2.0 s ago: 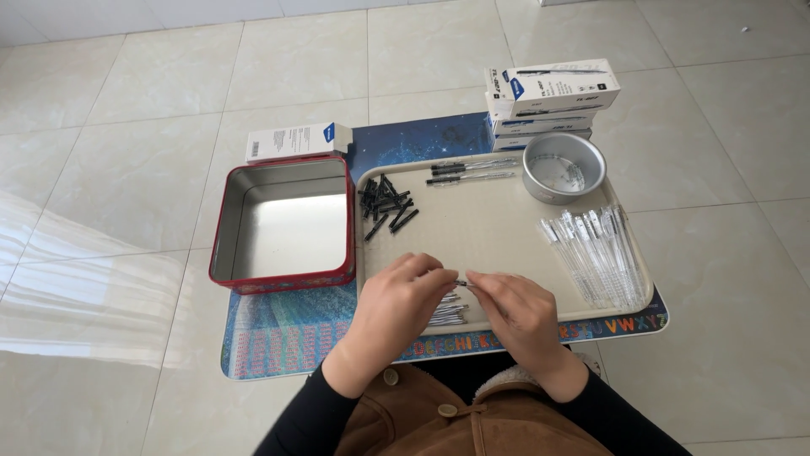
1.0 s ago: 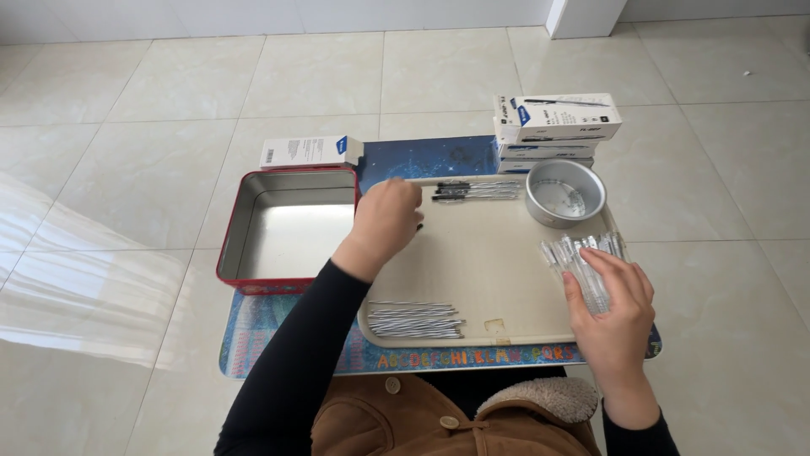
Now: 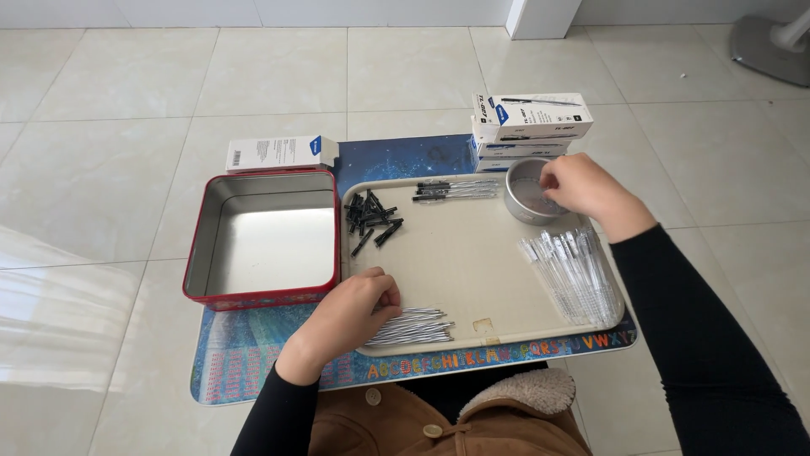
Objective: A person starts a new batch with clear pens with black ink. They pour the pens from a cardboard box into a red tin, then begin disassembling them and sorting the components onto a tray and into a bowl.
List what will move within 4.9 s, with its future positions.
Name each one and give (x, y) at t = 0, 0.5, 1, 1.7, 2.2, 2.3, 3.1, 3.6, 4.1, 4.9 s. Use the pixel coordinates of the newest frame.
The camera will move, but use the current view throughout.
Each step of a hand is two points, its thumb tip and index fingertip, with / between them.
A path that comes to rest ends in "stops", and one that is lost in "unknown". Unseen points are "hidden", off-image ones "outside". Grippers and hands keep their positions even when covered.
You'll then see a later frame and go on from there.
thin ink refill: hidden hidden (400, 310) (506, 348) (494, 351) (491, 350) (455, 330) (447, 306) (454, 305) hidden
small metal spring: hidden hidden hidden (528, 312) (522, 314) (513, 327) (475, 315) hidden hidden hidden
clear pen barrel: hidden hidden hidden hidden hidden hidden (520, 271) (508, 305) (504, 304) (562, 266)
left hand: (392, 314)/(394, 310) (390, 313)/(389, 310) (398, 301)/(390, 307) (469, 382)/(499, 354) (469, 372)/(497, 343) (472, 369)/(492, 336) (439, 340)/(453, 326) (422, 314)/(435, 305) (412, 311)/(437, 302) (411, 243)/(407, 233)
right hand: (548, 193)/(543, 186) (543, 208)/(541, 204) (551, 179)/(556, 175) (537, 310)/(531, 294) (520, 324)/(521, 303) (505, 337)/(510, 303) (524, 285)/(520, 276) (510, 314)/(491, 300) (509, 312)/(490, 300) (565, 272)/(553, 262)

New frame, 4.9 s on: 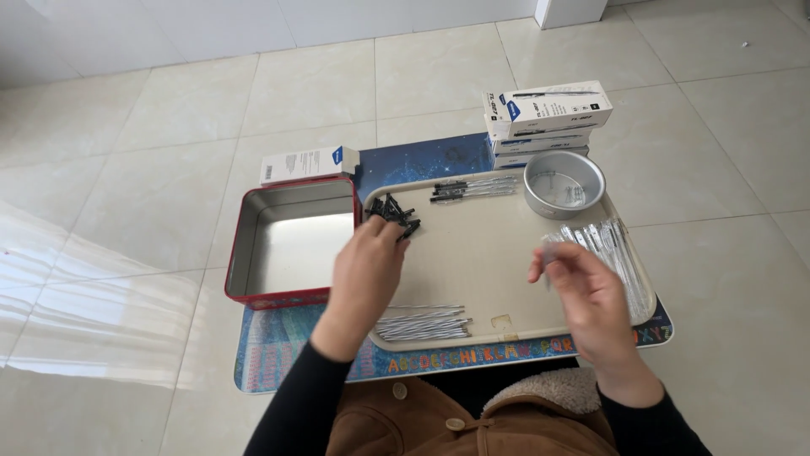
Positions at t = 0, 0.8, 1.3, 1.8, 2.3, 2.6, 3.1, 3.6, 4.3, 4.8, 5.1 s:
thin ink refill: hidden (466, 265) (462, 269) (458, 274) (450, 279) (442, 279) (437, 280) (413, 297) (440, 286) (442, 286) (443, 279)
clear pen barrel: (548, 260) (498, 272) (497, 277) (492, 280) (490, 283) (501, 282) (499, 273) (472, 240) (521, 267) (477, 278) (480, 282)
black pen clicker piece: (402, 231) (432, 273) (429, 269) (414, 281) (403, 284) (379, 287) (373, 291) (376, 298) (415, 298) (424, 292) (420, 291)
left hand: (403, 242)/(399, 233) (414, 274)/(423, 269) (411, 265)/(422, 258) (406, 272)/(425, 270) (430, 280)/(433, 279) (406, 280)/(409, 281) (399, 284)/(403, 286) (403, 290)/(403, 300) (413, 306)/(412, 302) (416, 301)/(415, 299) (419, 295)/(418, 293)
right hand: (551, 266)/(539, 256) (491, 271)/(478, 260) (487, 277)/(475, 264) (483, 280)/(470, 268) (481, 284)/(469, 276) (494, 285)/(482, 276) (501, 277)/(488, 275) (512, 233)/(458, 234) (510, 274)/(506, 268) (473, 281)/(467, 272) (467, 277)/(460, 265)

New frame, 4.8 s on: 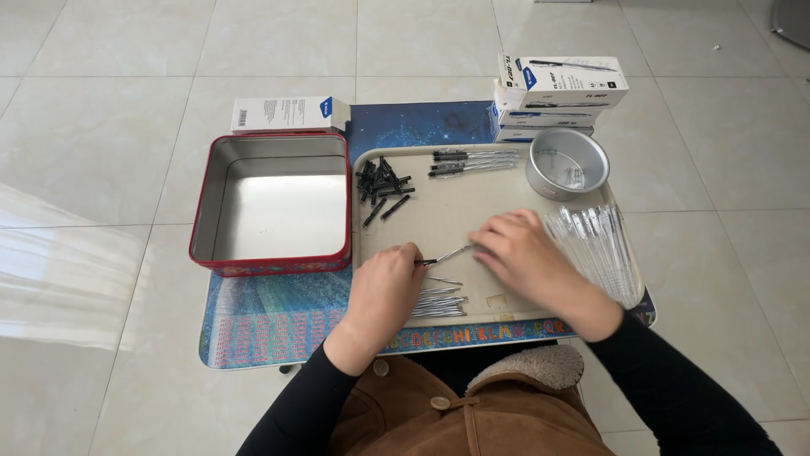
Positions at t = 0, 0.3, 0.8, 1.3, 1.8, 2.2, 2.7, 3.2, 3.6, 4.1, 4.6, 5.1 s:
thin ink refill: (445, 257) (448, 250) (451, 244) (455, 244) (454, 245) (451, 239) (454, 241) (451, 242) (452, 240) (476, 236) (483, 244) (486, 247)
clear pen barrel: (481, 251) (491, 252) (534, 258) stops
black pen clicker piece: (425, 262) (422, 261) (418, 259) (420, 261) (417, 263) (412, 260) (413, 262) (410, 262) (412, 261) (428, 275) (440, 279) (454, 282)
clear pen barrel: hidden hidden hidden (555, 231) (559, 227) (604, 231) (604, 229) (563, 238) stops
clear pen barrel: hidden hidden hidden hidden hidden hidden hidden hidden (576, 224) (567, 239) (569, 247) (560, 251)
left hand: (417, 272)/(414, 269) (422, 266)/(420, 263) (427, 262)/(426, 261) (428, 262)/(428, 263) (429, 264)/(427, 264) (427, 261)/(424, 261) (429, 262)/(426, 265) (427, 262)/(423, 263) (428, 261)/(423, 263) (421, 248)/(427, 252) (433, 252)/(436, 259) (435, 254)/(442, 254)
right hand: (477, 254)/(471, 244) (474, 249)/(467, 236) (561, 241)/(568, 236) (550, 243)/(559, 240) (558, 242)/(562, 225) (595, 215)/(585, 205) (596, 218)/(592, 203) (555, 220)/(567, 221) (564, 232)/(567, 241) (565, 233)/(575, 240) (565, 244)/(576, 249) (564, 248)/(573, 256)

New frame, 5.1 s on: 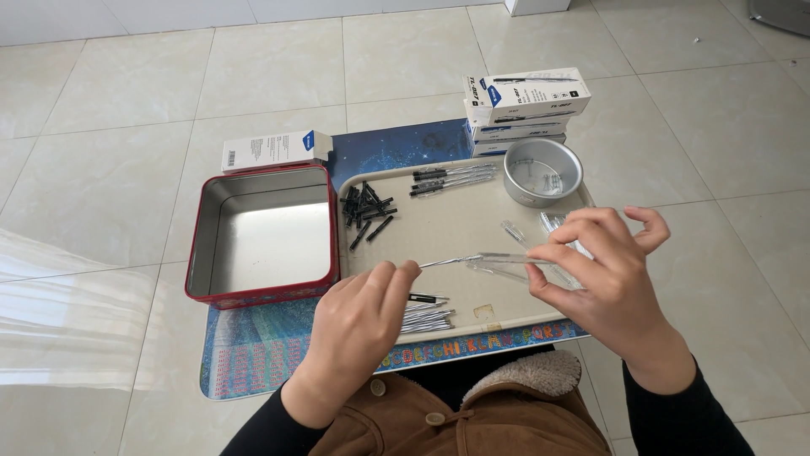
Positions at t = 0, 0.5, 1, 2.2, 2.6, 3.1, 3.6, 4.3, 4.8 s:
clear pen barrel: (506, 274) (506, 274) (506, 274) (506, 274) (506, 274) (506, 274) (506, 274) (484, 269) (488, 271)
black pen clicker piece: (421, 298) (431, 288) (440, 279) (458, 276) (486, 268) (416, 191) stops
clear pen barrel: (524, 258) (486, 284) (474, 288) (469, 288) (491, 281) (446, 186) (435, 186) (443, 187) (443, 187)
thin ink refill: (413, 291) (413, 291) (413, 291) (413, 291) (413, 291) (413, 291) (413, 291) (413, 291) (400, 280)
left hand: (401, 271)/(409, 272) (480, 387)/(449, 334) (419, 279)/(428, 274) (448, 282)/(448, 267) (430, 287)/(429, 259) (366, 278)/(369, 263) (360, 277)/(365, 265) (355, 300)/(370, 290) (350, 298)/(360, 309)
right hand: (528, 255)/(536, 262) (491, 289)/(484, 281) (486, 296)/(474, 293) (472, 299)/(466, 298) (493, 278)/(473, 299) (460, 190)/(447, 180) (437, 175)/(432, 175) (500, 286)/(496, 273) (498, 283)/(496, 275)

